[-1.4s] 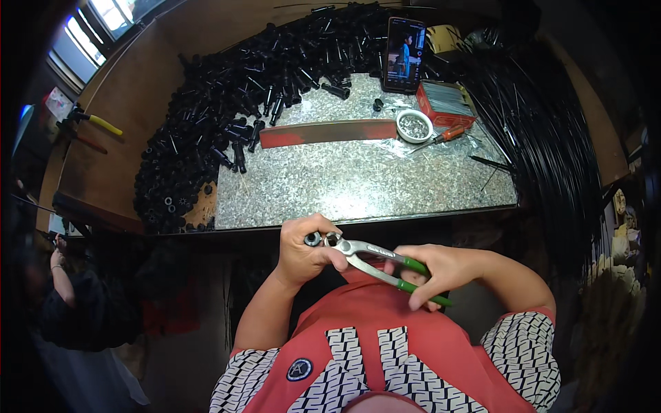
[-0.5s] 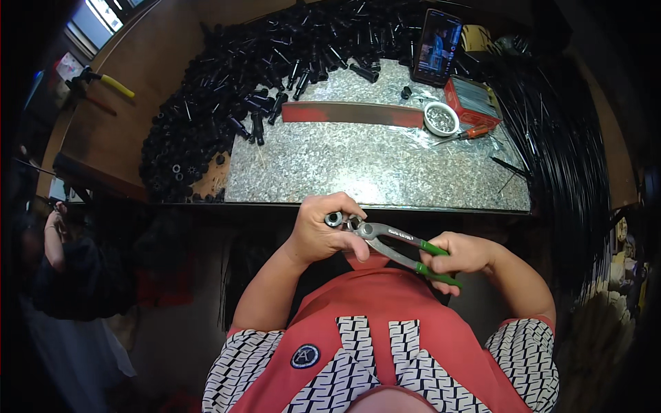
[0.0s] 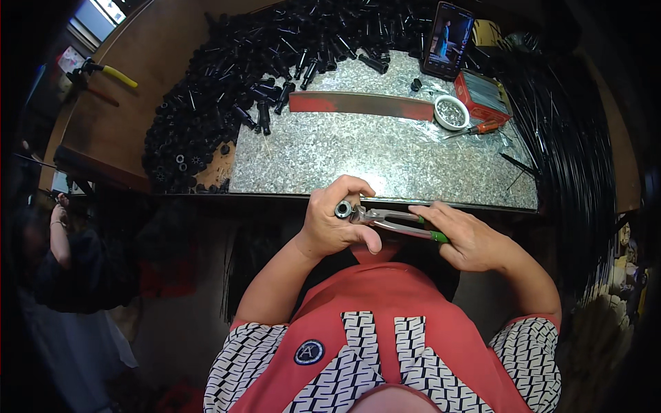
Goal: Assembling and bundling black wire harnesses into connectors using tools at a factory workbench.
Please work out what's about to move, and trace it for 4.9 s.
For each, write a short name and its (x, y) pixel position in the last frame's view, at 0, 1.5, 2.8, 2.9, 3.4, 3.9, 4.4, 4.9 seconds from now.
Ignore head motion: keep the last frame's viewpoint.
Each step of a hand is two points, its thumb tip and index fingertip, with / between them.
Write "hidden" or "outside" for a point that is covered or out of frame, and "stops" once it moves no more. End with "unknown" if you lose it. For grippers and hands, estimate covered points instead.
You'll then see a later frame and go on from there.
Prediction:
green-handled end-cutting pliers: (403, 222) (416, 93) (445, 80) (447, 78) (465, 118) (418, 134) (394, 180) (394, 188)
black rib assembly with round plastic connector: (343, 210) (339, 224) (344, 217) (345, 218) (364, 219) (359, 222) (346, 213) (342, 212)
left hand: (377, 255)/(368, 190) (378, 260)/(359, 193) (389, 244)/(363, 187) (389, 245)/(362, 187) (407, 254)/(384, 171) (403, 258)/(384, 174) (383, 251)/(352, 162) (379, 249)/(347, 161)
right hand: (447, 244)/(418, 211) (449, 110)/(448, 110) (456, 103)/(458, 103) (457, 102)/(459, 102) (427, 155)/(423, 161) (392, 182)/(390, 178) (363, 215)/(367, 207) (361, 217)/(363, 210)

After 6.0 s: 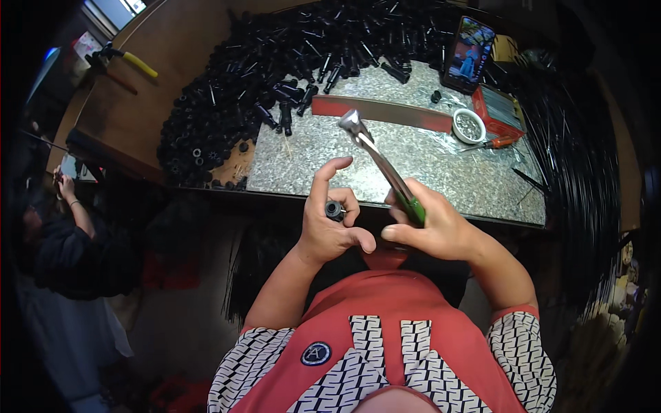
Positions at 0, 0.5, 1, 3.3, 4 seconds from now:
green-handled end-cutting pliers: (385, 167) (400, 221) (407, 218) (456, 184) (456, 184)
black rib assembly with round plastic connector: (335, 211) (335, 202) (344, 206) hidden (255, 244)
left hand: (374, 253)/(345, 160) (384, 240)/(359, 165) (396, 239)/(365, 164) unknown
right hand: (389, 233)/(394, 202) (437, 232)/(420, 197) (444, 219)/(430, 191) (547, 204)/(549, 202) (552, 194)/(551, 196)

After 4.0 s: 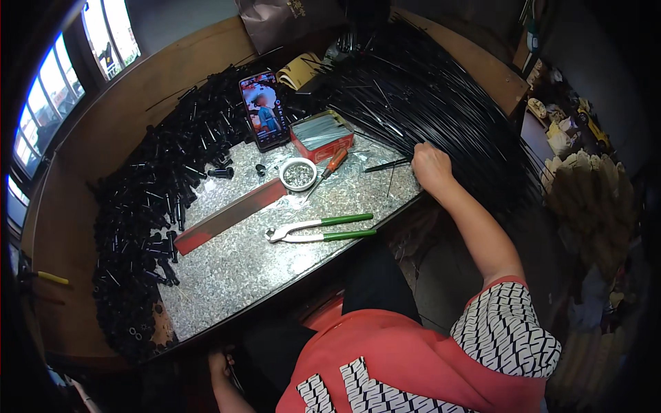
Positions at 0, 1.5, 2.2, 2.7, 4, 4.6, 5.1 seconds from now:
left hand: (216, 341)/(221, 341) (217, 351)/(222, 350) (223, 350)/(228, 352) (229, 357)/(223, 350) (224, 359)/(217, 353) (218, 346)/(218, 348) (222, 358)/(214, 358)
right hand: (420, 154)/(421, 156) (434, 179)/(441, 175) (426, 181)/(433, 177) (402, 120)/(412, 115) (401, 119)/(409, 102) (424, 131)/(430, 125) (416, 139)/(418, 135)

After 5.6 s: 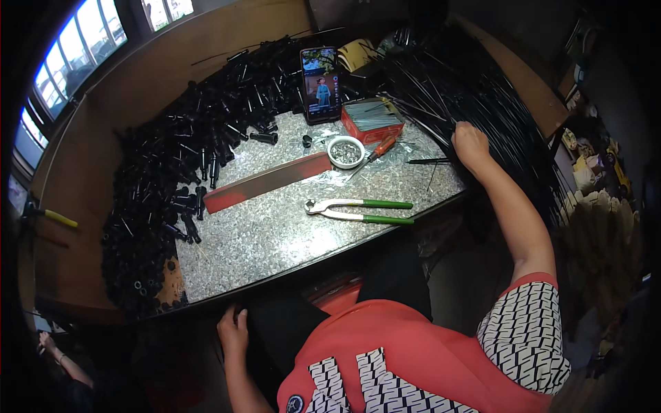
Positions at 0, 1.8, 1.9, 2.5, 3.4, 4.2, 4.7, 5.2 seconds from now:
bunch of thin black rods: (439, 122) (372, 71) (364, 71) (324, 94) (305, 95) (237, 129) (248, 191) (250, 206)
left hand: (245, 311)/(237, 304) (302, 118)/(231, 87) (289, 115)/(229, 90) (214, 130)/(218, 126) (91, 181)/(77, 176) (322, 183)/(244, 119) (207, 153)/(198, 136) (228, 156)/(230, 144)
right hand: (457, 133)/(461, 132) (403, 92)/(423, 80) (397, 94)/(418, 82) (368, 117)/(375, 98) (374, 124)/(371, 112) (279, 144)/(277, 119) (330, 241)/(318, 207) (443, 146)/(447, 146)

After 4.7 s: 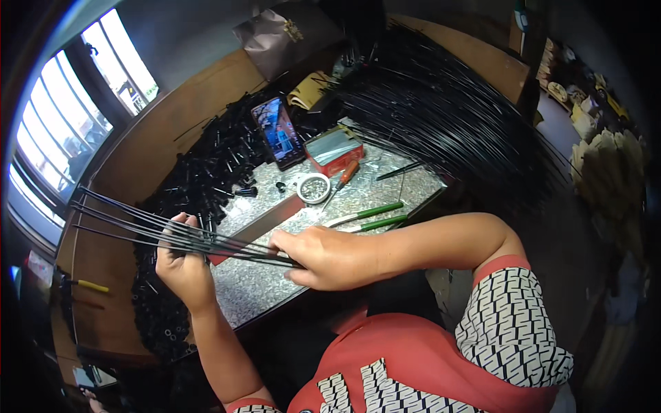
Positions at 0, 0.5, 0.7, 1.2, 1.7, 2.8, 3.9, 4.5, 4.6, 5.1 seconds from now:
bunch of thin black rods: (222, 246) (225, 257) (223, 262) (231, 244) (225, 247) (225, 198) (281, 256) stops
left hand: (189, 224)/(181, 213) (200, 225)/(201, 215) (204, 230)/(200, 217) (235, 221)/(229, 208) (236, 227)/(236, 216) (205, 167)/(206, 157) (320, 298)/(307, 267) (321, 294)/(294, 258) stops
right hand: (293, 273)/(277, 248) (408, 154)/(414, 152) (416, 159)/(424, 157) (385, 103)/(391, 101) (270, 235)/(266, 229) (305, 254)/(298, 261) (358, 300)/(349, 292) (347, 146)/(344, 141) (351, 146)/(348, 141) (347, 135)/(341, 133)

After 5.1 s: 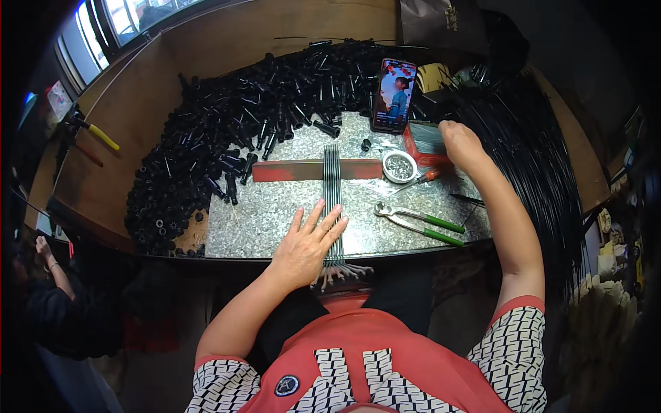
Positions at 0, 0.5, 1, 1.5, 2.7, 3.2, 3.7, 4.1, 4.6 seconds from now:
thin metal wire: hidden hidden hidden hidden hidden hidden (420, 111) (349, 149) (349, 151)
left hand: (346, 266)/(343, 218) (323, 247)/(343, 216) (329, 252)/(340, 217) (344, 263)/(340, 218) (348, 271)/(345, 219) (346, 266)/(341, 218) stops
right hand: (448, 137)/(444, 132) (367, 157)/(362, 154) (367, 156)/(367, 155) (365, 157)/(362, 154) (357, 154)/(346, 148) (445, 148)/(444, 145) (434, 137)/(427, 130) (364, 154)/(361, 151) (365, 155)/(364, 154)

